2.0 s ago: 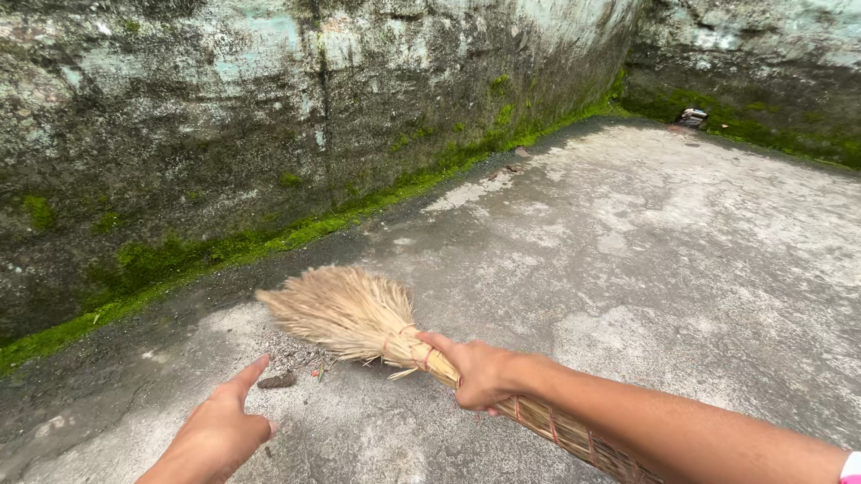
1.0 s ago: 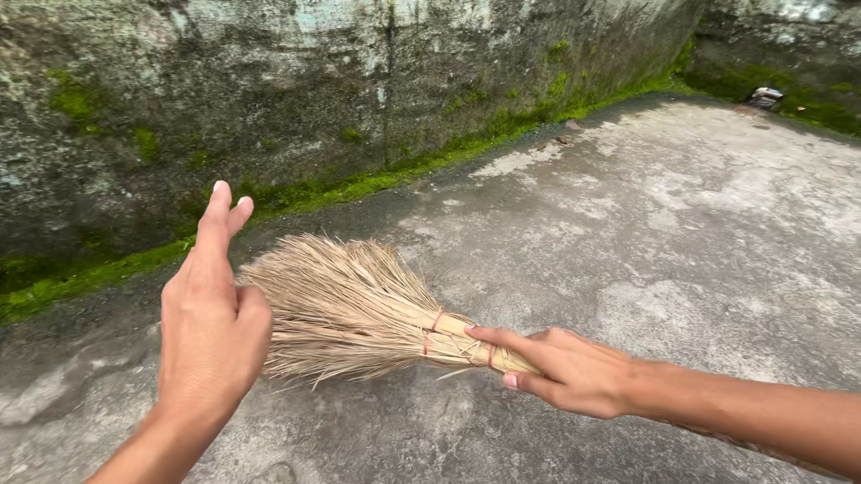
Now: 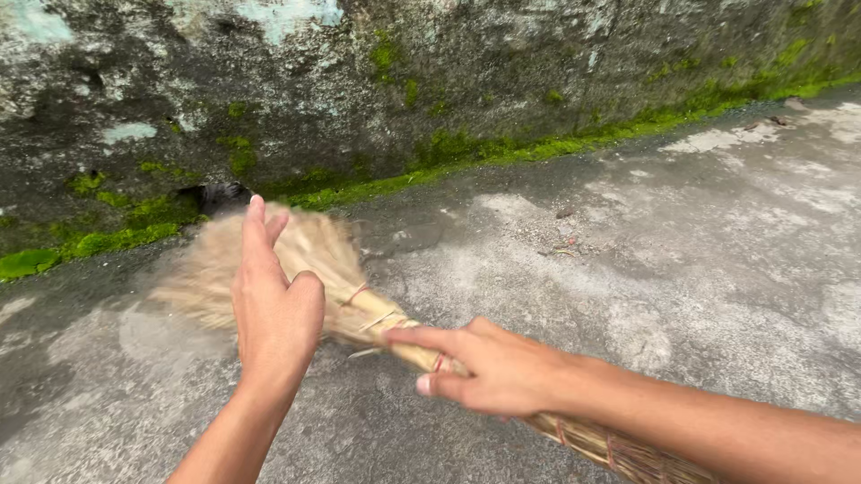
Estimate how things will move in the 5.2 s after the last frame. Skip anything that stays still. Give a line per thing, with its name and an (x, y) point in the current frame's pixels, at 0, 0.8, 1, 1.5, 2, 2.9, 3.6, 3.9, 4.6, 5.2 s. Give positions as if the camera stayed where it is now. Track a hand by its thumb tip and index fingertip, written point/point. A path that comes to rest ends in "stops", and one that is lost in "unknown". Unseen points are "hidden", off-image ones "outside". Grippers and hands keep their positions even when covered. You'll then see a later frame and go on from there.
straw broom with red bindings: (428, 354) (514, 341) (612, 362) outside outside outside (839, 264) (836, 320) (663, 413) (672, 395)
left hand: (296, 283)/(245, 188) (395, 332)/(369, 261) (438, 337)/(428, 258) (586, 294)/(590, 216) outside (710, 337)/(689, 276) (698, 355)/(689, 263) (758, 261)/(703, 268) (693, 388)/(665, 424) (705, 376)/(646, 415)
right hand: (421, 386)/(387, 342) (518, 351)/(504, 309) (628, 383)/(593, 337) outside/(804, 284) outside outside outside/(838, 241) (857, 380)/(837, 297) (724, 388)/(689, 402) (801, 440)/(757, 461)

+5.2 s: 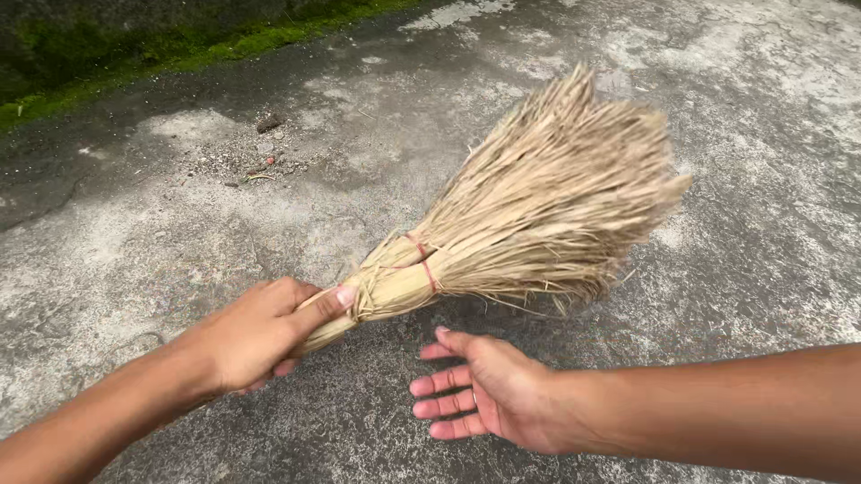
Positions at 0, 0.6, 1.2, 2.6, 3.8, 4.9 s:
straw broom with red bindings: (316, 327) (228, 290) (580, 160) (428, 279) outside outside
left hand: (344, 297)/(296, 356) (237, 233)/(246, 280) (503, 120)/(514, 131) outside/(3, 410) unknown
right hand: (441, 331)/(421, 359) (439, 330)/(416, 356) (512, 112)/(520, 114) (380, 327)/(397, 291) outside outside

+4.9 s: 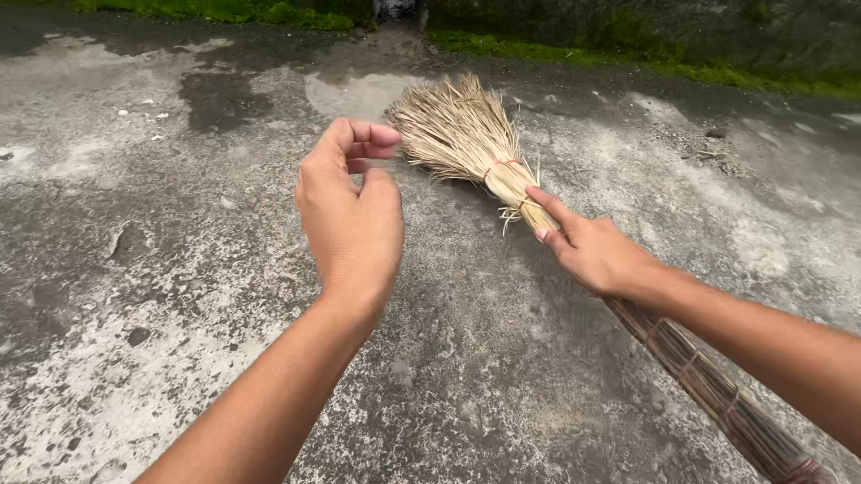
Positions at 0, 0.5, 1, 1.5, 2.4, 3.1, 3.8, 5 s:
straw broom with red bindings: (558, 235) (380, 414) (517, 257) outside outside (366, 305) (519, 301) (199, 316)
left hand: (373, 178)/(390, 151) (404, 188)/(414, 187) outside/(18, 340) outside outside outside outside (216, 327)/(165, 233)
right hand: (531, 226)/(528, 186) (404, 434)/(299, 434) (473, 266)/(473, 191) outside outside (356, 352)/(360, 267) (512, 330)/(508, 263) (131, 422)/(169, 412)

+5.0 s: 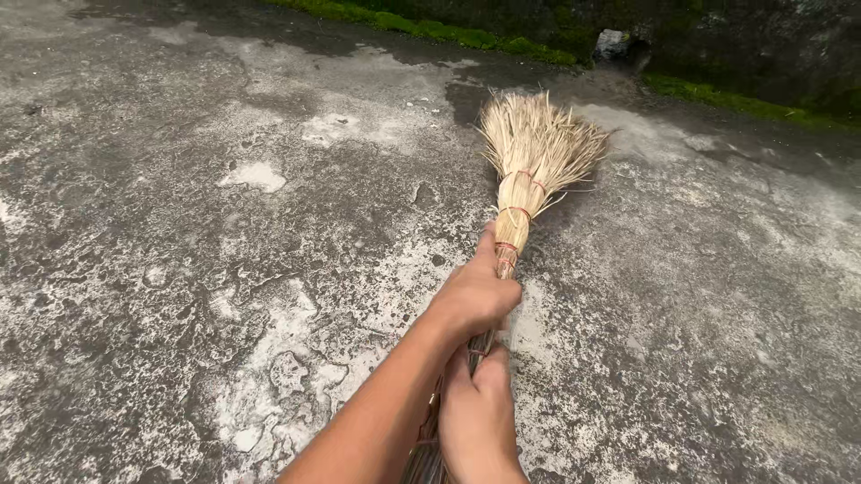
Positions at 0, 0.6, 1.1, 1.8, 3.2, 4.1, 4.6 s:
straw broom with red bindings: (502, 276) (304, 262) (767, 319) (659, 427) (400, 483) (48, 415) (364, 257)
left hand: (512, 287)/(482, 210) (313, 254)/(279, 244) (814, 335)/(752, 317) (539, 271)/(517, 283) (440, 232)/(457, 208) (2, 190)/outside (93, 244)/(95, 199)
right hand: (452, 332)/(460, 338) (324, 321)/(344, 328) (771, 376)/(769, 360) (605, 474)/(609, 405) outside/(397, 449) (54, 474)/(27, 427) (345, 241)/(357, 208)

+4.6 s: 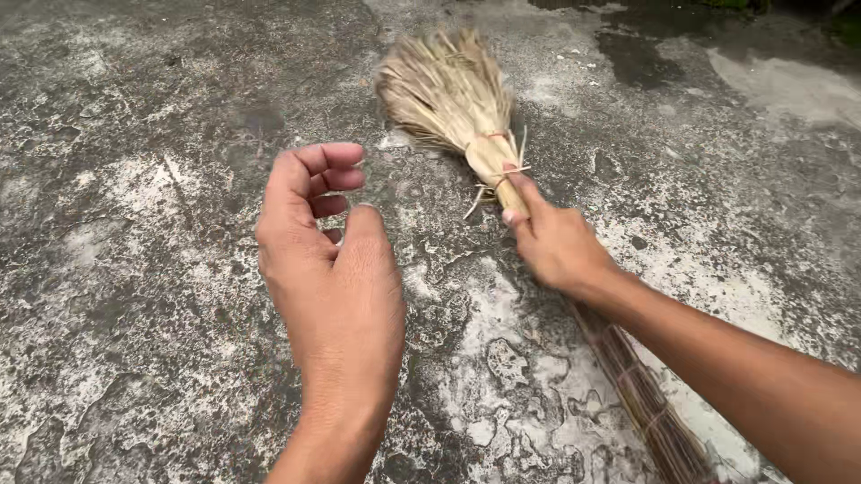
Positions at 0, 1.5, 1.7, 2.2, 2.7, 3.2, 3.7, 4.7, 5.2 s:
straw broom with red bindings: (527, 226) (557, 470) (741, 381) outside outside (233, 331) (458, 232) (608, 220) outside
left hand: (356, 216)/(357, 167) (584, 238)/(631, 203) (604, 287)/(645, 244) (687, 415)/(658, 385) (570, 475)/(546, 416) (234, 306)/(155, 368) (471, 223)/(429, 167) (650, 218)/(618, 133) (628, 377)/(627, 294)
right hand: (514, 208)/(517, 171) outside/(495, 454) (718, 383)/(702, 318) outside outside (273, 406)/(204, 270) (426, 276)/(483, 207) (578, 236)/(632, 195) outside

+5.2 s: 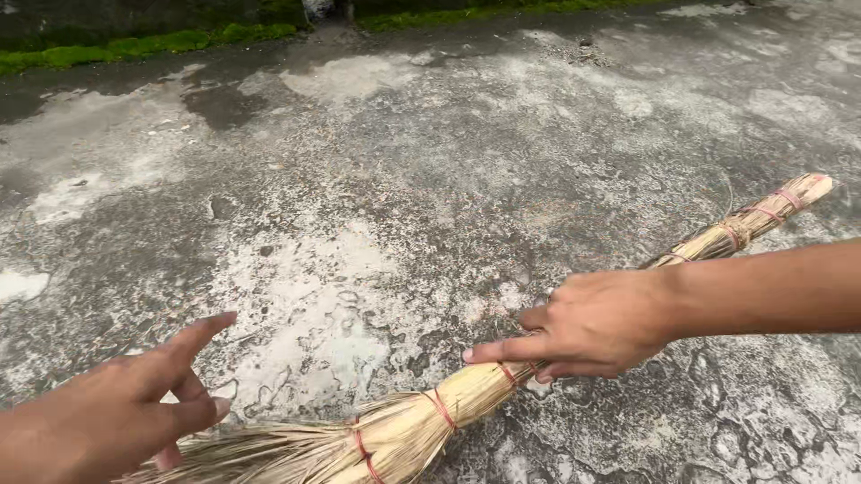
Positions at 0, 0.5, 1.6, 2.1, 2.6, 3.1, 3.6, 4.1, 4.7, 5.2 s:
straw broom with red bindings: (518, 366) (662, 219) (360, 301) (515, 201) (626, 249) (634, 350) (635, 315) (491, 241) outside outside
left hand: (230, 401)/(224, 329) (452, 304)/(458, 253) (348, 422)/(296, 321) (341, 407)/(281, 308) (273, 330)/(281, 305) (252, 242)/(303, 241) (252, 326)/(282, 311) (318, 313)/(295, 293) outside outside
right hand: (549, 383)/(486, 352) (653, 238)/(646, 202) (397, 310)/(354, 295) (527, 212)/(511, 184) (657, 276)/(611, 241) (660, 375)/(653, 345) (633, 329)/(603, 294) (469, 270)/(466, 226) outside outside

